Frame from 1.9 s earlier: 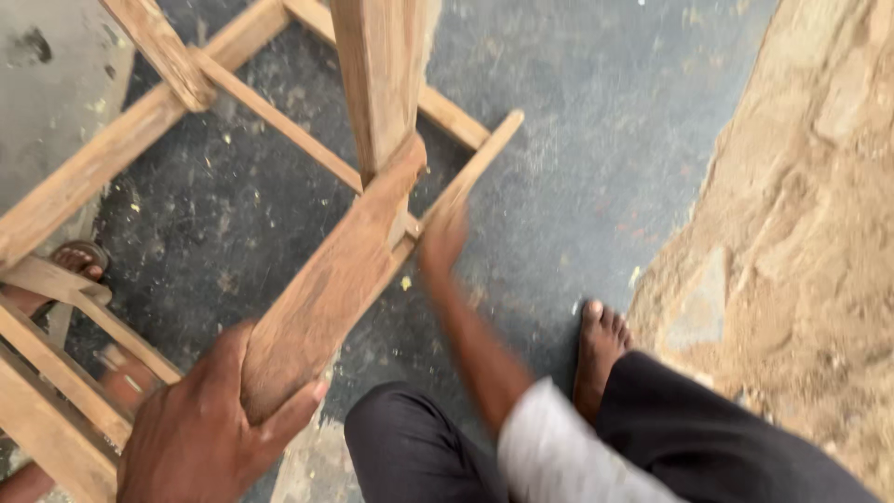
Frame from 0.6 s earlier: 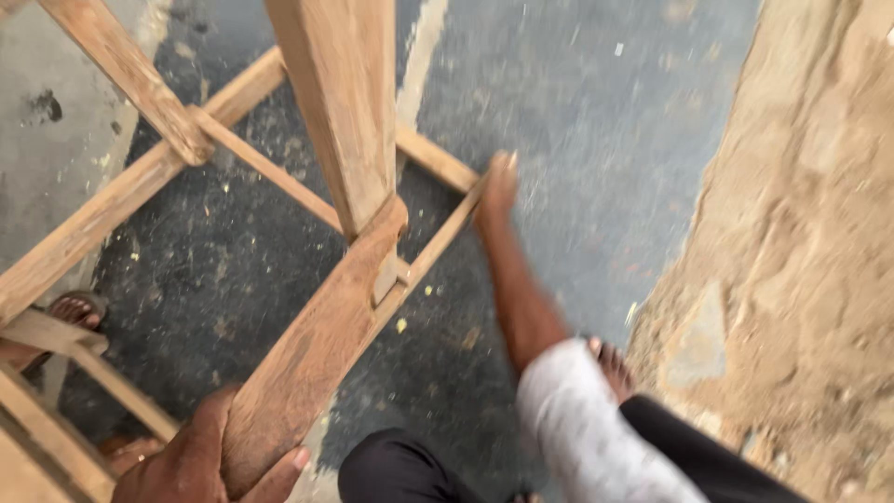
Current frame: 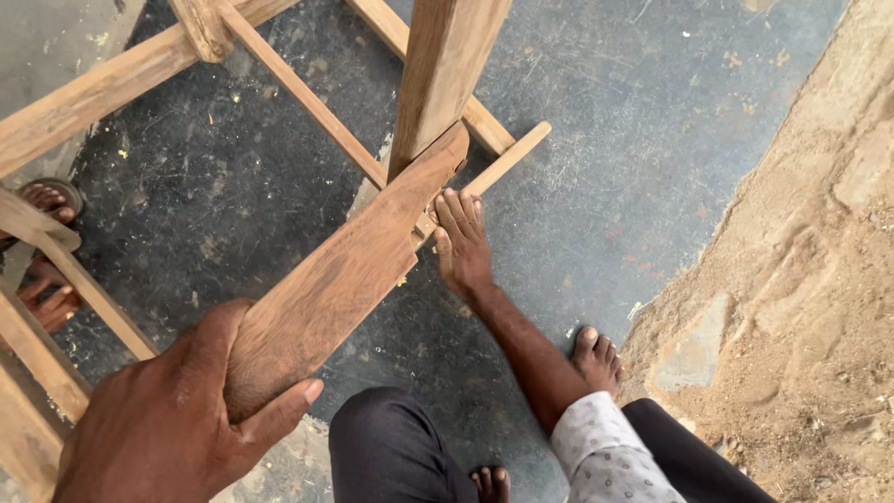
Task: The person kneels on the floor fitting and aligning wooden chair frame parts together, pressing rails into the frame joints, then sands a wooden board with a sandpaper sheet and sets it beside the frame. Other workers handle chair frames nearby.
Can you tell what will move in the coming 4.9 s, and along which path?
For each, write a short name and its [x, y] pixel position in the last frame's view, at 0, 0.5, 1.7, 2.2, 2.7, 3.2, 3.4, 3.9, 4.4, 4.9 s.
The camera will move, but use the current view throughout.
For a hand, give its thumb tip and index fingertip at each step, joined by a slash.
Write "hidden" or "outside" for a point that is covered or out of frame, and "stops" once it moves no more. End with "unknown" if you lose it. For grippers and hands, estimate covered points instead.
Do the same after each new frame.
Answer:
small folded piece of reddish sandpaper: [450, 204] [524, 138] hidden hidden hidden hidden hidden [453, 221] [253, 326] [349, 239]
left hand: [300, 389]/[232, 310] [291, 397]/[236, 317] [337, 375]/[288, 302] [336, 359]/[263, 275] [328, 312]/[220, 246] [339, 283]/[211, 248] [344, 273]/[222, 254] [355, 295]/[347, 293] [251, 314]/[225, 308] [300, 272]/[295, 244]
right hand: [455, 222]/[457, 189] [483, 196]/[477, 180] [486, 106]/[464, 116] [460, 95]/[451, 96] [460, 140]/[455, 133] [431, 150]/[412, 125] [436, 156]/[416, 126] [449, 183]/[443, 195] [310, 199]/[310, 177] [250, 141]/[238, 99]

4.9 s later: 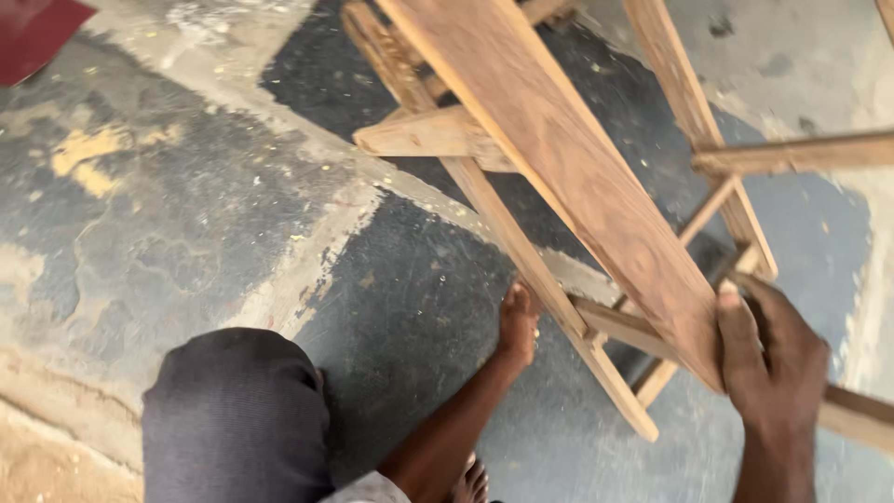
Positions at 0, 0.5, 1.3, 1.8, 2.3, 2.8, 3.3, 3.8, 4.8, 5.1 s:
small folded piece of reddish sandpaper: [524, 291] [534, 312] [549, 345] [531, 376] [537, 399] [555, 366] hidden hidden hidden [600, 400]
left hand: [500, 251]/[513, 241] [507, 284]/[531, 278] [520, 312]/[540, 305] [536, 382]/[546, 371] [548, 376]/[542, 370] [728, 293]/[681, 259] [707, 282]/[626, 284] [709, 279]/[642, 281] [705, 272]/[644, 275] [699, 271]/[639, 272]
right hand: [725, 296]/[739, 283] [723, 294]/[725, 289] [710, 300]/[718, 285] [627, 420]/[625, 404] [556, 392]/[550, 382] [596, 374]/[601, 354] [602, 359]/[606, 340] [603, 342]/[604, 328] [609, 352]/[609, 339] [610, 352]/[609, 339]

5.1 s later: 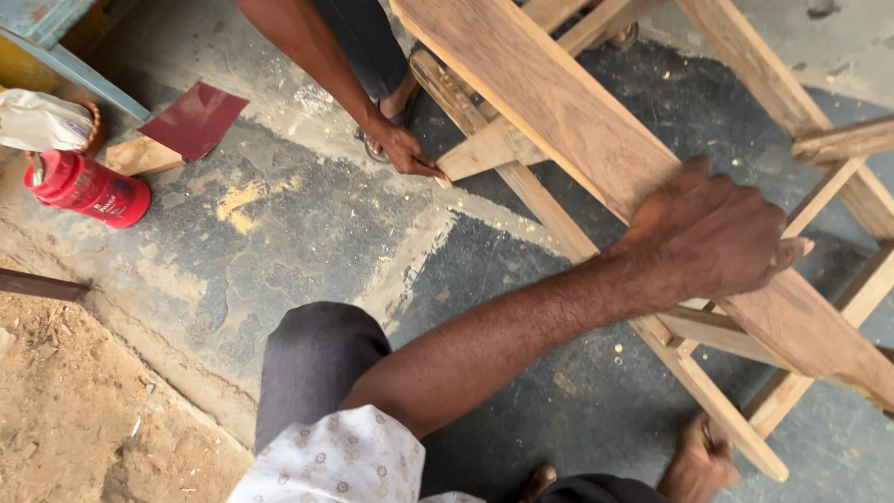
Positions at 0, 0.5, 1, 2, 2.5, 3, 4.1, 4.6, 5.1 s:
small folded piece of reddish sandpaper: [712, 430] [531, 332] [539, 271] hidden hidden hidden [464, 166] [538, 134] [597, 61]
left hand: [788, 255]/[717, 263] [555, 333]/[586, 289] [527, 273]/[556, 262] [492, 135]/[510, 103] [464, 119]/[487, 105] [469, 122]/[482, 96] [440, 160]/[450, 151] [483, 136]/[486, 128] outside
right hand: [719, 374]/[716, 359] [550, 333]/[539, 320] [551, 282]/[559, 269] [560, 148]/[626, 55] [559, 162]/[621, 71] [560, 165]/[611, 72] [568, 164]/[622, 85] [513, 129]/[516, 45] [633, 83]/[593, 67]

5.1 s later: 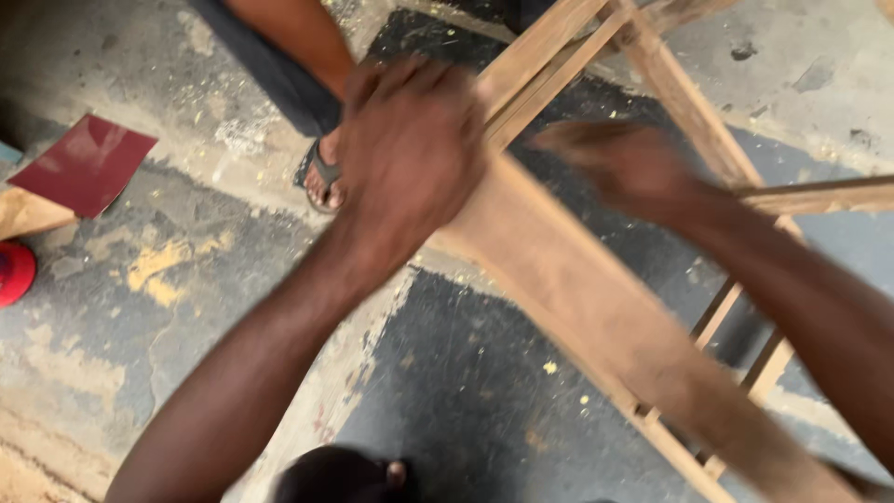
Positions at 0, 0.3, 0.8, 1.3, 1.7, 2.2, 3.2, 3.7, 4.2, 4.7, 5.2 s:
small folded piece of reddish sandpaper: [559, 137] [515, 143] [454, 151] [404, 158] [501, 130] [504, 128] [570, 36] [493, 307] [417, 280] [408, 229] [415, 205]
left hand: [476, 99]/[467, 88] [428, 126]/[433, 89] [431, 128]/[435, 100] [432, 122]/[436, 105] [435, 119]/[438, 107] [428, 125]/[432, 111] [443, 81]/[446, 54] [477, 334]/[501, 288] [403, 289]/[405, 264] [414, 237]/[404, 213] [456, 156]/[460, 159]
right hand: [594, 160]/[555, 144] [467, 148]/[447, 136] [476, 159]/[460, 146] [461, 154]/[443, 140] [499, 164]/[487, 146] [501, 170]/[490, 151] [562, 41]/[558, 37] [516, 296]/[511, 291] [548, 255]/[583, 228] [598, 227]/[617, 202] [585, 237]/[603, 206]

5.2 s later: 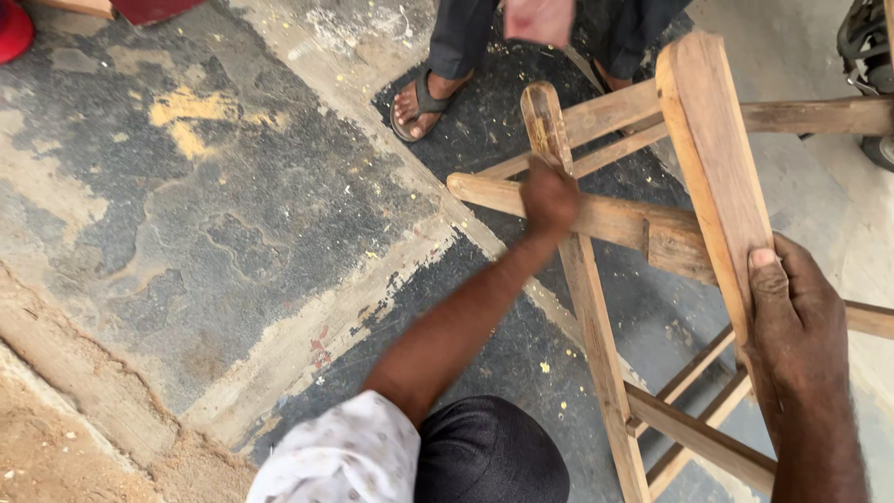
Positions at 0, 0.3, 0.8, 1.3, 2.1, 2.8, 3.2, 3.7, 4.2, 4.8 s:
small folded piece of reddish sandpaper: [504, 186] [514, 175] [532, 155] hidden hidden [519, 107] [564, 164] [527, 119] [528, 92] [558, 180]
left hand: [552, 162]/[549, 166] [540, 117]/[542, 126] [542, 141]/[536, 123] [539, 145]/[533, 135] [532, 155]/[519, 127] [528, 138]/[512, 114] [572, 171]/[555, 137] [553, 152]/[536, 118] [549, 144]/[539, 105] [537, 158]/[560, 143]
right hand: [758, 252]/[749, 239] [761, 254]/[749, 246] [758, 259]/[758, 248] [760, 264]/[752, 263] [750, 271]/[751, 255] [754, 272]/[750, 272] [749, 262]/[750, 260] [752, 260]/[743, 259] [747, 262]/[741, 266] [742, 264]/[739, 262]

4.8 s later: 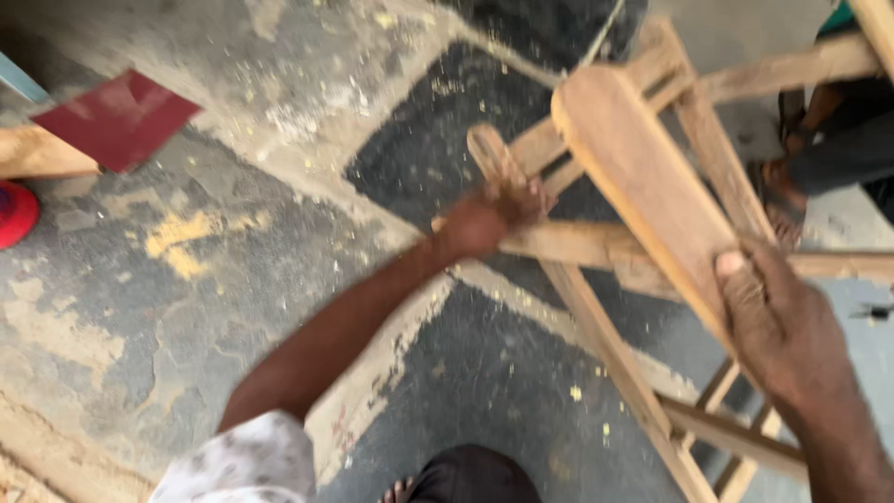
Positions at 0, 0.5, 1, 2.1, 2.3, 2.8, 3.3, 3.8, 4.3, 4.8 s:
small folded piece of reddish sandpaper: [531, 198] hidden hidden [478, 141] [444, 167] [474, 160] [440, 129] [460, 131] [481, 133] [424, 182]
left hand: [503, 183]/[522, 162] [493, 182]/[513, 165] [483, 150]/[511, 129] [473, 168]/[478, 144] [451, 164]/[463, 148] [461, 136]/[481, 123] [467, 141]/[466, 117] [500, 144]/[502, 129] [497, 144]/[493, 107] [440, 174]/[433, 184]
right hand: [723, 259]/[727, 251] [721, 259]/[730, 251] [724, 260]/[729, 252] [735, 257]/[739, 248] [733, 255]/[738, 252] [745, 264]/[748, 262] [739, 259]/[742, 259] [726, 258]/[724, 258] [728, 259]/[718, 275] [727, 253]/[718, 259]

